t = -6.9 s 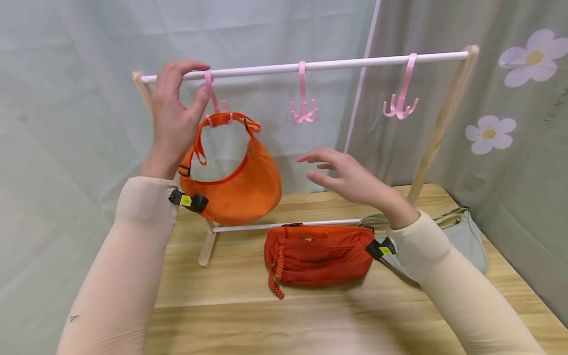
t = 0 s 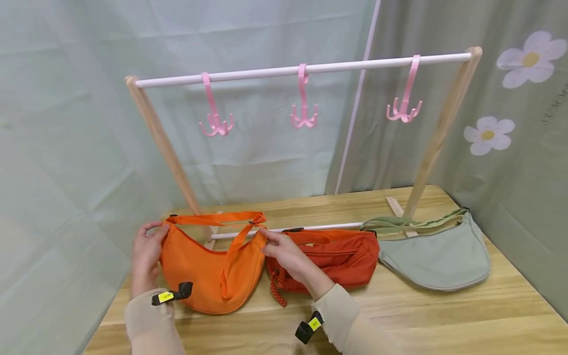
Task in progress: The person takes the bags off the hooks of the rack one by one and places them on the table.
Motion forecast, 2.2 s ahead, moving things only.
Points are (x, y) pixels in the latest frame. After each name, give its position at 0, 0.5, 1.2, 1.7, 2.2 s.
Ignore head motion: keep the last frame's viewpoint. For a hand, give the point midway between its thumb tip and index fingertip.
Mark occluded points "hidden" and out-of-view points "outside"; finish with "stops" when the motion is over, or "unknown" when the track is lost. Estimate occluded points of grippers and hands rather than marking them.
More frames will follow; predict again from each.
left hand: (154, 224) (159, 230) (154, 229) (154, 211) unknown

